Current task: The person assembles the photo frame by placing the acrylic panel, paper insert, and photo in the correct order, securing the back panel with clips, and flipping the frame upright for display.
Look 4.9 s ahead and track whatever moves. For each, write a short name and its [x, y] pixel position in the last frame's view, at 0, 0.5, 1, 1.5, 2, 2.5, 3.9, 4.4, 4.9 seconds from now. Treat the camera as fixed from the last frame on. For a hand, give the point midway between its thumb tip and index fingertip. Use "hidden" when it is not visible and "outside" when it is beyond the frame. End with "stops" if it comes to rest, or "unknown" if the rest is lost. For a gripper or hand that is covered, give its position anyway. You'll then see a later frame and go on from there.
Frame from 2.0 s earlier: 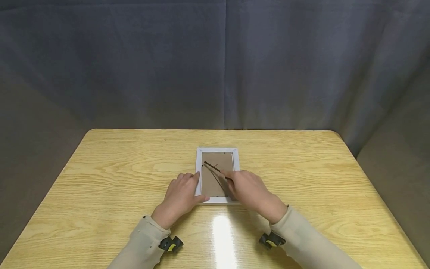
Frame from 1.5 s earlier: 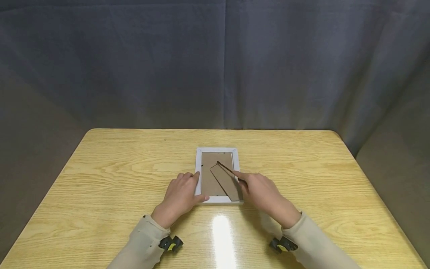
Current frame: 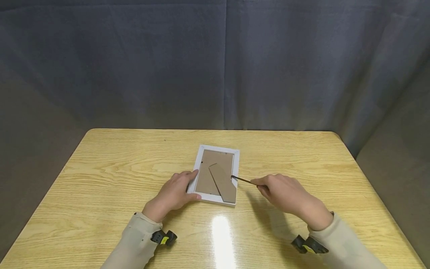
black and yellow screwdriver: [258, 185] [258, 187] [258, 187] [256, 187] [255, 188] [254, 189] [257, 189] [252, 185] [245, 191]
right hand: [253, 181] [253, 183] [253, 183] [253, 183] [251, 184] [252, 185] [252, 185] [247, 181] [241, 187]

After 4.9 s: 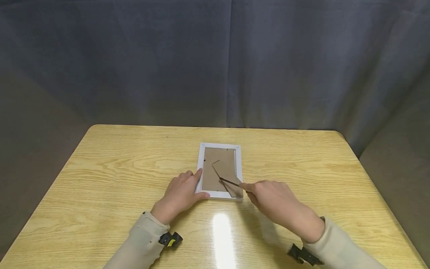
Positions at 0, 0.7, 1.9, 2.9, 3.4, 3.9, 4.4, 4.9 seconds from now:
right hand: [243, 185] [243, 192] stops

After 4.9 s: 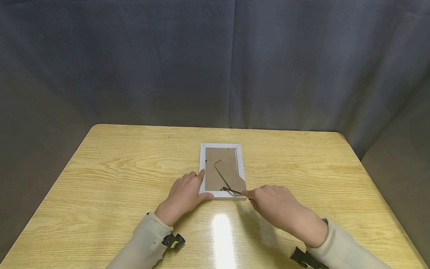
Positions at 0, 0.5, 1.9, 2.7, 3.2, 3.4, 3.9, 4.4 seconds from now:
black and yellow screwdriver: [250, 196] [252, 188] [243, 172] [254, 160] [262, 160] [264, 160] [270, 161] [273, 164]
right hand: [246, 192] [247, 184] [239, 170] [253, 161] [261, 160] [262, 160] [267, 159] [270, 161]

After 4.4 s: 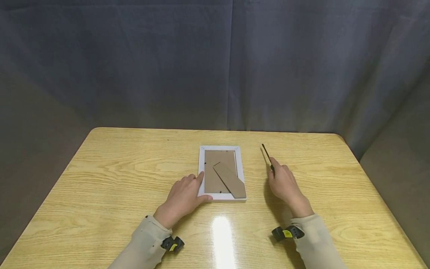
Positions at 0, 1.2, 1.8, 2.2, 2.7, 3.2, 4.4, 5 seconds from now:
right hand: [269, 162] [270, 167] [271, 167] [273, 167] [272, 165] [269, 162] [242, 184] [239, 185]

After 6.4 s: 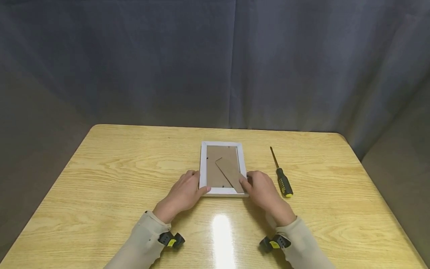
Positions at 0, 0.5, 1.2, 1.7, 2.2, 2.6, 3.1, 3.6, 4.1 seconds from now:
white photo frame: [223, 167] [225, 159] [226, 151] [227, 144] [225, 141] [235, 143] [230, 148] [228, 151] hidden
left hand: [207, 176] [210, 168] [208, 158] [209, 154] [214, 155] [225, 161] [235, 169] [231, 170] unknown
right hand: [241, 178] [244, 170] [244, 165] [235, 152] [229, 149] [231, 145] [232, 147] [236, 153] unknown

